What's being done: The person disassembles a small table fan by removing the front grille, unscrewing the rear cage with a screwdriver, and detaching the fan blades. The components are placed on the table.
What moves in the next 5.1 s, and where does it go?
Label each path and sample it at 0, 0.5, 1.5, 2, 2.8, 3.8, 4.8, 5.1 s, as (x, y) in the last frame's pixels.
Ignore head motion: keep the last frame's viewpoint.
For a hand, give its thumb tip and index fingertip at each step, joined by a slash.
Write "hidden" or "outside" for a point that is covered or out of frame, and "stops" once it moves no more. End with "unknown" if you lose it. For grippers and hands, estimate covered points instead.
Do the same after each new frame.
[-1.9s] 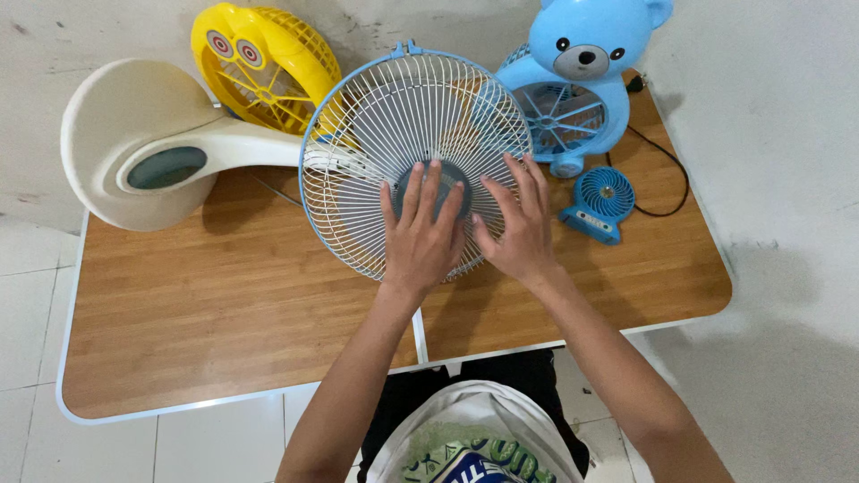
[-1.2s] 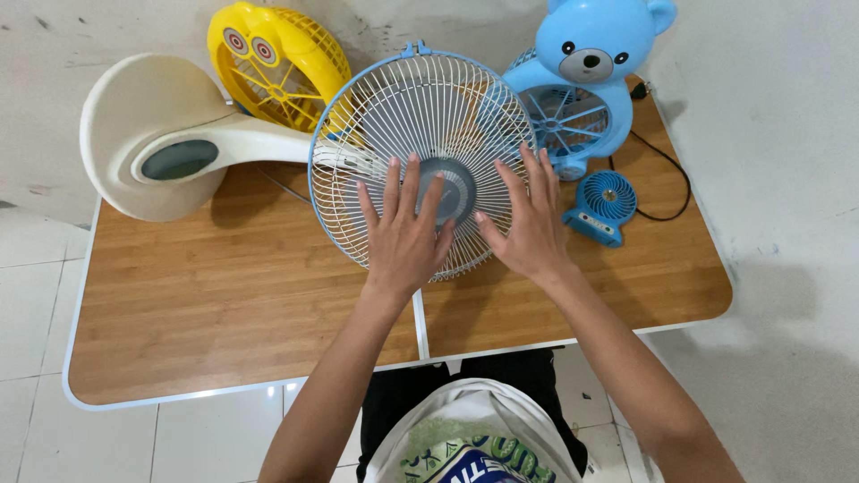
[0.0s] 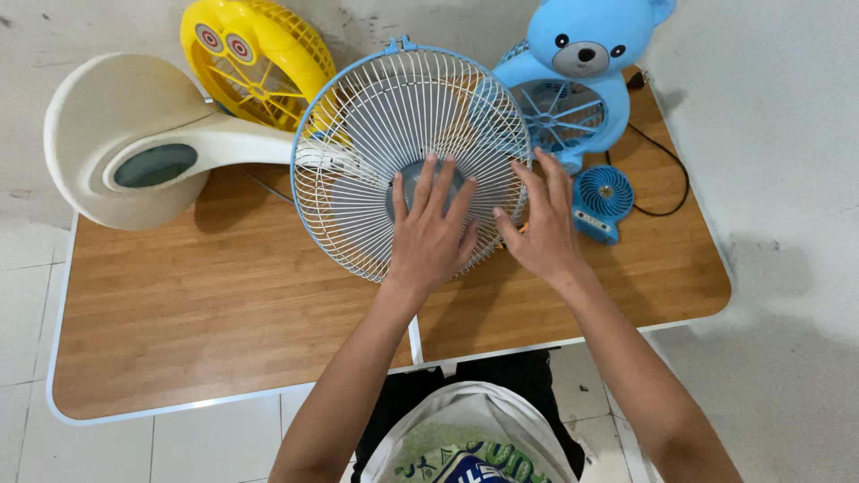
white table fan with blue-rimmed wire grille: (397, 161) (397, 161) (397, 161) (397, 161) (411, 173) (430, 211) (435, 217) (435, 220)
orange and black screwdriver: hidden (516, 221) (522, 221) (535, 217) (521, 115) (540, 138) (506, 100) (489, 103)
left hand: (472, 226)/(470, 182) (503, 246)/(524, 221) (511, 248)/(520, 233) (508, 241)/(516, 224) (394, 150)/(379, 114) (378, 175)/(336, 137) (442, 115)/(426, 94) (432, 116)/(422, 102)
right hand: (497, 211)/(515, 163) (537, 217)/(536, 206) (518, 239)/(508, 228) (522, 241)/(528, 226) (509, 122)/(518, 123) (528, 141)/(538, 144) (506, 114)/(502, 84) (490, 112)/(499, 98)

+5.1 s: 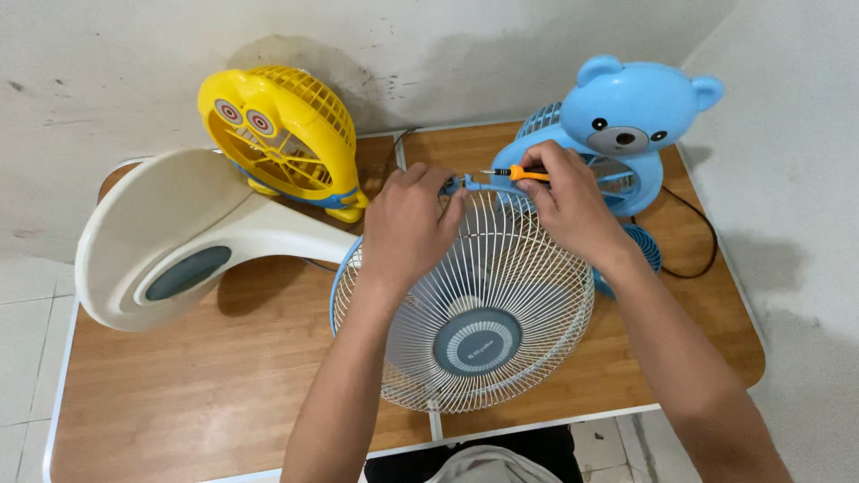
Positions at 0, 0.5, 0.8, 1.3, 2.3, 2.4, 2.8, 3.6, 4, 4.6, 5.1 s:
left hand: (460, 195)/(450, 179) (455, 199)/(448, 181) (457, 199)/(450, 181) (459, 201)/(452, 181) (469, 191)/(466, 182) (473, 191)/(467, 182) (465, 195)/(460, 187) stops
right hand: (518, 183)/(528, 169) (510, 181)/(510, 166) (516, 179)/(516, 164) (520, 177)/(512, 164) (518, 186)/(515, 173) (513, 187)/(514, 171) (524, 185)/(512, 177) (523, 191)/(519, 172) (524, 180)/(512, 171) (515, 189)/(506, 181) (531, 185)/(514, 171)

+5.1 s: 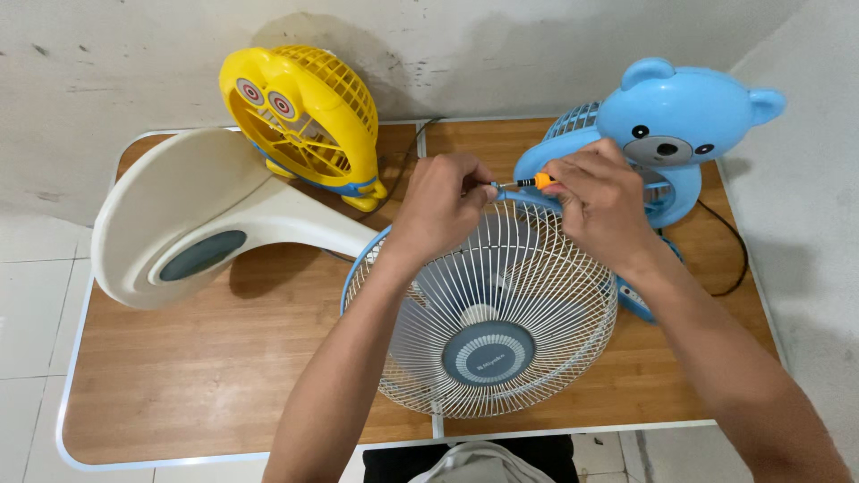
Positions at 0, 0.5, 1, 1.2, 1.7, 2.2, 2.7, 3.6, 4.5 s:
left hand: (491, 190)/(486, 185) (496, 192)/(489, 185) (491, 192)/(486, 185) (491, 192)/(486, 185) (494, 189)/(488, 182) (492, 189)/(488, 184) (477, 170)/(481, 175) (477, 177)/(477, 182) (487, 185)/(485, 181)
right hand: (562, 185)/(545, 169) (551, 192)/(536, 182) (554, 186)/(542, 171) (545, 194)/(541, 176) (547, 184)/(544, 180) stops

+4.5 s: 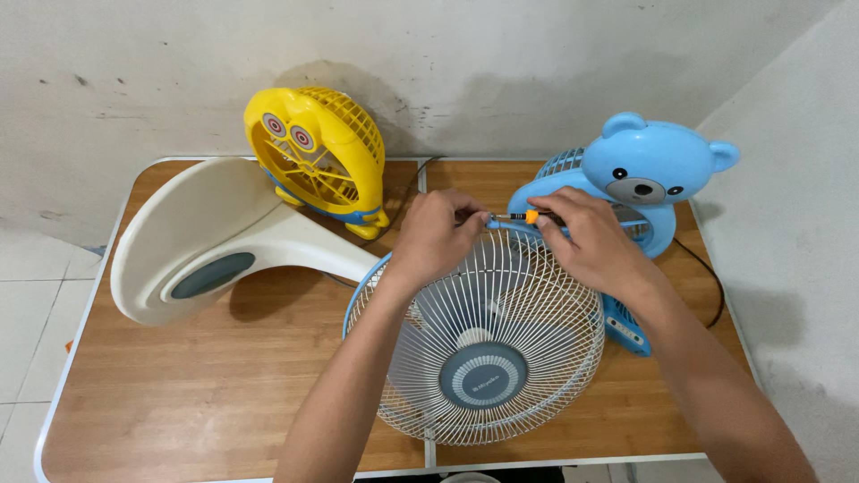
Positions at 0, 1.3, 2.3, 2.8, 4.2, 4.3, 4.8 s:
left hand: (484, 217)/(482, 214) (477, 197)/(478, 213) (482, 210)/(476, 214) (484, 209)/(479, 212) (481, 193)/(478, 209) stops

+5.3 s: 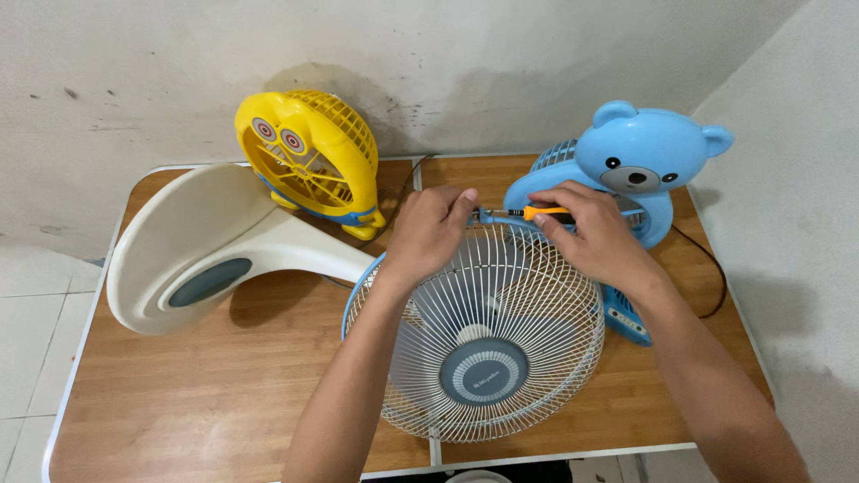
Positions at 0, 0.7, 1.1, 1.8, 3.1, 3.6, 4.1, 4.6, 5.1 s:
left hand: (474, 189)/(471, 206) (476, 195)/(465, 216) (475, 195)/(465, 219) (476, 196)/(468, 215) (482, 205)/(475, 216) stops

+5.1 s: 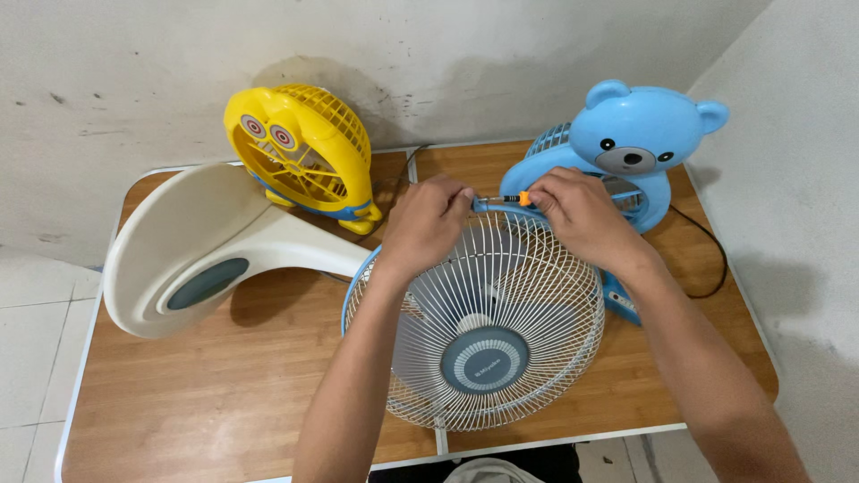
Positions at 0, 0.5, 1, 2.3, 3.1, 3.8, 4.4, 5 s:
orange and black screwdriver: (523, 199) (528, 196) (526, 199) (528, 195) (529, 195) (532, 189) (539, 189) (542, 192)
left hand: (469, 191)/(469, 201) (474, 197)/(477, 197) (475, 198)/(480, 195) (471, 173)/(472, 199) (483, 203)/(481, 198) (490, 194)/(486, 190) (493, 191)/(490, 187) (474, 173)/(481, 162)
right hand: (528, 196)/(532, 202) (529, 207)/(530, 193) (534, 206)/(528, 196) (536, 205)/(530, 171) (531, 202)/(534, 188) (533, 201)/(528, 180) (529, 199)/(533, 171) (533, 194)/(532, 187)

